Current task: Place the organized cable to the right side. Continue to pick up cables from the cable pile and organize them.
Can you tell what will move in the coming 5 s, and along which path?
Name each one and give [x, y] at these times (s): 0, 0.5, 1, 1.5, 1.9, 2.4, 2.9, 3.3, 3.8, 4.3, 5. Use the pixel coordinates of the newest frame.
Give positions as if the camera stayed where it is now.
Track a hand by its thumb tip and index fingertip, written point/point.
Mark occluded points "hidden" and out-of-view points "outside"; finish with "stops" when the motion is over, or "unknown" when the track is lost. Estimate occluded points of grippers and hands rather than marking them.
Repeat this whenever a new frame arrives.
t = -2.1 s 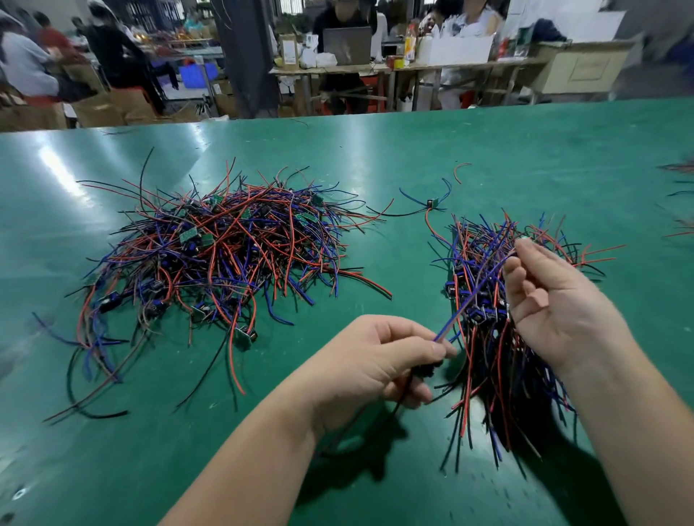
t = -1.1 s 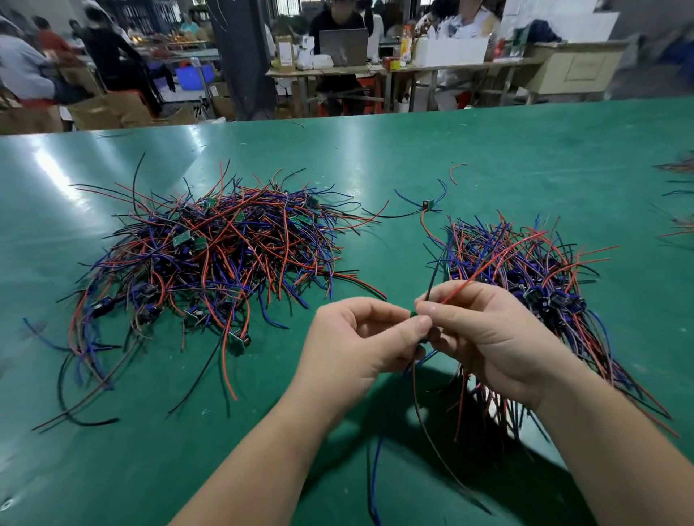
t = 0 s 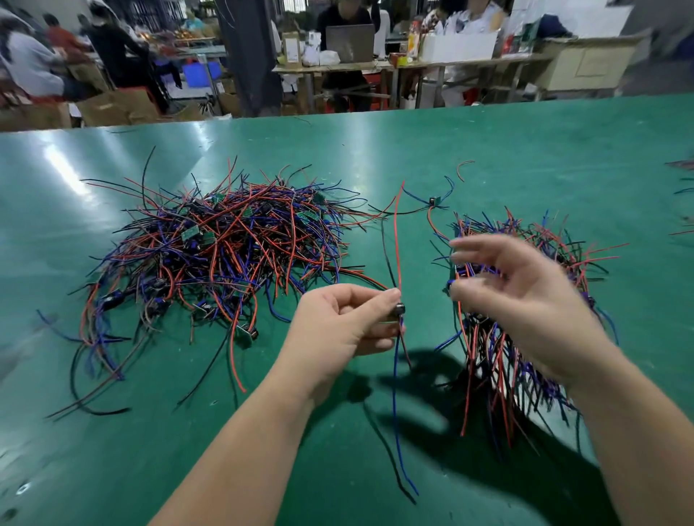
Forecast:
red, blue and black cable with small module: [397, 311] [511, 289] hidden hidden hidden hidden hidden hidden hidden hidden hidden
red, blue and black cable with small module: [245, 337] [298, 323] [366, 304] [428, 295] [416, 315] [422, 324] [434, 355] [473, 462] [394, 287] [430, 331] [402, 387]
left hand: [402, 295]/[396, 303] [325, 302]/[317, 279] [380, 308]/[386, 257] [404, 298]/[394, 242] [413, 298]/[406, 303] [421, 346]/[428, 311] [444, 361]/[441, 351] [471, 448]/[514, 418] [424, 296]/[381, 296] [440, 337]/[423, 324] [414, 378]/[408, 367]
right hand: [451, 283]/[451, 253] [503, 287]/[516, 257] [466, 282]/[453, 272] [437, 291]/[417, 299] [423, 314]/[412, 281] [422, 316]/[419, 303] [443, 293]/[441, 290] [513, 238]/[508, 243] [425, 307]/[402, 299] [420, 318]/[420, 303] [559, 233]/[556, 222]

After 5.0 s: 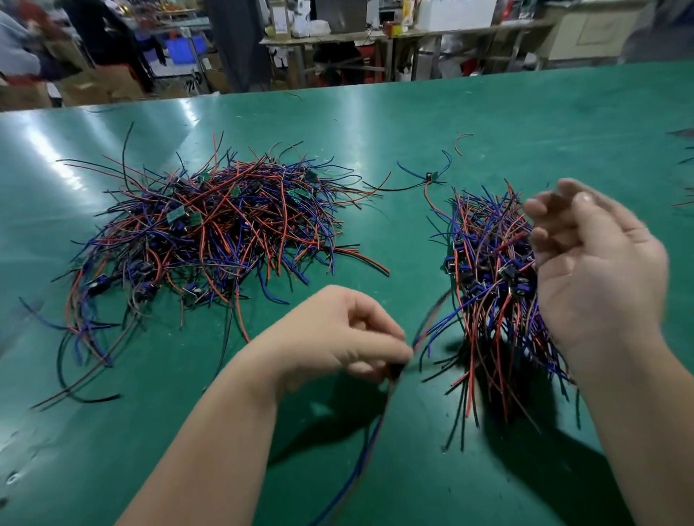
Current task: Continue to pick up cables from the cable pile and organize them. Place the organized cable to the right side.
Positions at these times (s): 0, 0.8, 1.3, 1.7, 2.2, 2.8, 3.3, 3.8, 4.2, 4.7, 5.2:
red, blue and black cable with small module: [397, 367] [515, 261] hidden hidden hidden hidden hidden hidden hidden hidden hidden
short loose blue wire: hidden hidden hidden hidden [440, 268] [483, 82] [367, 206] stops
red, blue and black cable with small module: hidden hidden hidden hidden hidden hidden hidden [265, 271] [394, 275] [368, 242] [381, 261]
left hand: [411, 357]/[404, 346] [298, 272]/[296, 249] [271, 301]/[279, 278] [281, 289]/[291, 275] [421, 313]/[446, 299] [319, 270]/[327, 253] [297, 286]/[286, 266] [279, 247]/[288, 250] [436, 314]/[440, 311] [346, 231]/[375, 245] [398, 266]/[387, 226]
right hand: [563, 203]/[560, 190] [506, 259]/[521, 213] [481, 254]/[471, 229] [476, 256]/[465, 235] [452, 253]/[423, 256] [446, 100]/[440, 79] [421, 247]/[405, 233] [413, 274]/[396, 271] [408, 259]/[385, 259] [431, 261]/[407, 238] [410, 256]/[381, 271]

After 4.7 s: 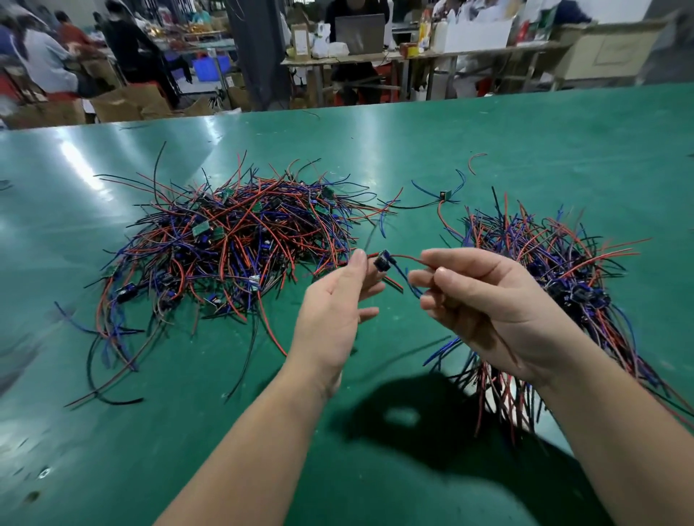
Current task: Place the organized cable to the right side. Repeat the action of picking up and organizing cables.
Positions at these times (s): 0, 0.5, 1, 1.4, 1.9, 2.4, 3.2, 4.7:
red, blue and black cable with small module: [384, 261] [396, 280] [429, 292] [427, 325] [462, 360] [425, 325] [443, 193] [430, 182]
left hand: [363, 250]/[390, 264] [412, 286]/[402, 247] [441, 309]/[412, 264] [439, 313]/[448, 327] [468, 365]/[462, 380] [436, 323]/[436, 333] [370, 281]/[362, 239] [407, 335]/[411, 340]
right hand: [444, 283]/[421, 260] [423, 277]/[395, 289] [435, 282]/[434, 279] [428, 305]/[430, 301] [519, 227]/[522, 228] [571, 198]/[565, 209] [427, 177]/[432, 161] [336, 299]/[336, 307]

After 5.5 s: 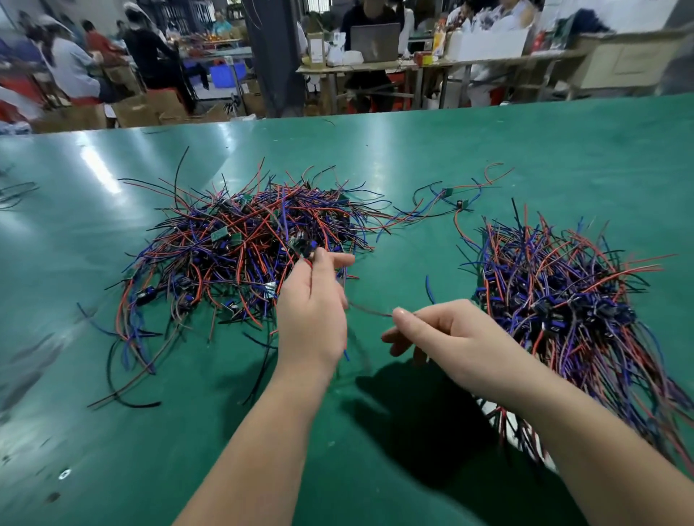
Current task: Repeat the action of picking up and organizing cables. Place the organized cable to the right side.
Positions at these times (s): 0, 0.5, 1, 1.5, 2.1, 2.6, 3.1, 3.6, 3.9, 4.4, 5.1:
red, blue and black cable with small module: [305, 248] [440, 308] [443, 339] [460, 397] [432, 306] [457, 309] [456, 372] [413, 316] [445, 282] [506, 269] hidden
red, blue and black cable with small module: hidden hidden hidden hidden hidden hidden hidden hidden hidden [340, 308] [360, 253]
left hand: [317, 243]/[352, 259] [452, 340]/[450, 376] [464, 349]/[454, 367] [471, 420]/[455, 422] [464, 323]/[456, 318] [444, 327]/[450, 307] [471, 370]/[456, 355] [421, 302]/[417, 302] [360, 267]/[387, 279] [332, 305]/[344, 283] [365, 266]/[359, 248]
right hand: [392, 315]/[385, 347] [445, 287]/[422, 284] [454, 278]/[443, 294] [488, 247]/[496, 246] [454, 286]/[449, 263] [456, 276]/[440, 277] [453, 278]/[459, 282] [537, 216]/[531, 219] [429, 295]/[435, 275] [496, 277]/[498, 247] [477, 269]/[467, 265]

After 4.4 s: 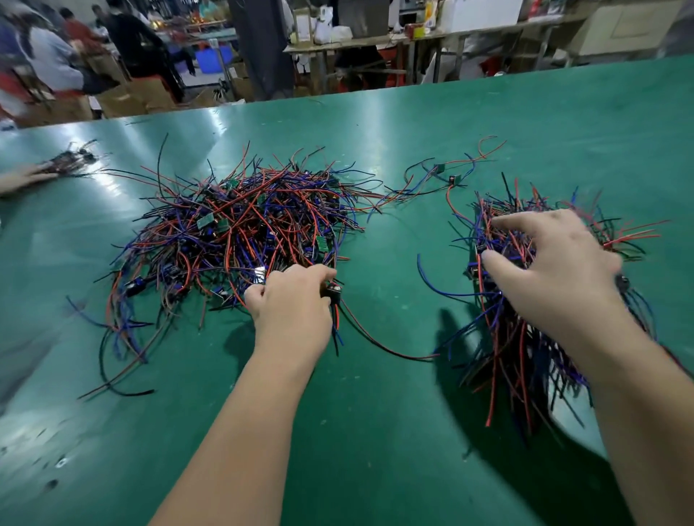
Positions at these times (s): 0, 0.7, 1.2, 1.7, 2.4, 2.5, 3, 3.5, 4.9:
red, blue and black cable with small module: [331, 290] [345, 231] [326, 233] [414, 281] [458, 354] [457, 354] [412, 262] [450, 285] [437, 273]
left hand: [322, 286]/[335, 264] [350, 243]/[343, 225] [316, 219]/[321, 225] [423, 287]/[396, 262] [468, 359]/[490, 343] [471, 357]/[490, 347] [409, 265]/[382, 261] [427, 303]/[442, 278] [415, 278]/[428, 295]
right hand: [485, 249]/[488, 219] [465, 242]/[454, 238] [460, 249]/[449, 247] [423, 278]/[408, 278] [511, 204]/[519, 210] [526, 194]/[513, 209] [413, 283]/[393, 270] [443, 251]/[439, 240] [411, 279]/[407, 251]

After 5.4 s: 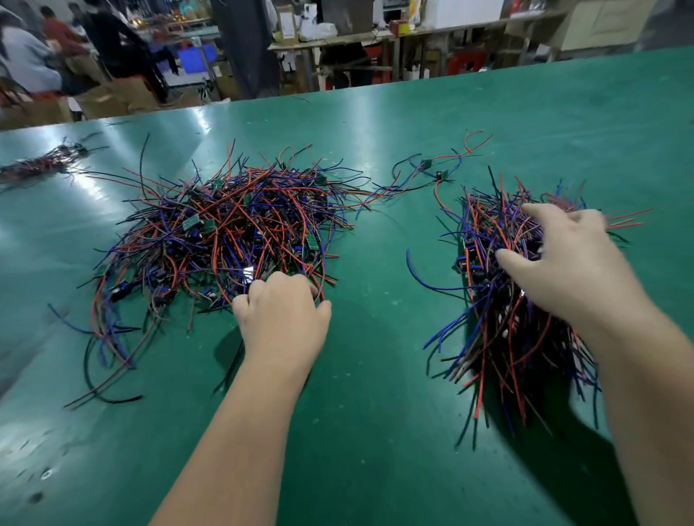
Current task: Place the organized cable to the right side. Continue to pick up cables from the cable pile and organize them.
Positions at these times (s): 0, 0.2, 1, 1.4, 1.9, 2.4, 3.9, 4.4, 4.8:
red, blue and black cable with small module: hidden hidden [389, 271] [393, 278] [409, 310] [424, 366] [449, 347] [394, 301] [483, 236]
left hand: [323, 292]/[312, 289] [316, 289]/[317, 302] [390, 255]/[399, 264] [403, 272]/[385, 249] [420, 309]/[384, 264] [452, 387]/[463, 364] [456, 353]/[443, 331] [399, 290]/[401, 291] [351, 267]/[355, 260]
right hand: [496, 250]/[524, 205] [461, 256]/[467, 219] [393, 325]/[377, 331] [418, 237]/[401, 270] [409, 294]/[395, 292] [461, 226]/[466, 227] [454, 233]/[460, 239] [425, 256]/[427, 227] [477, 242]/[469, 221]

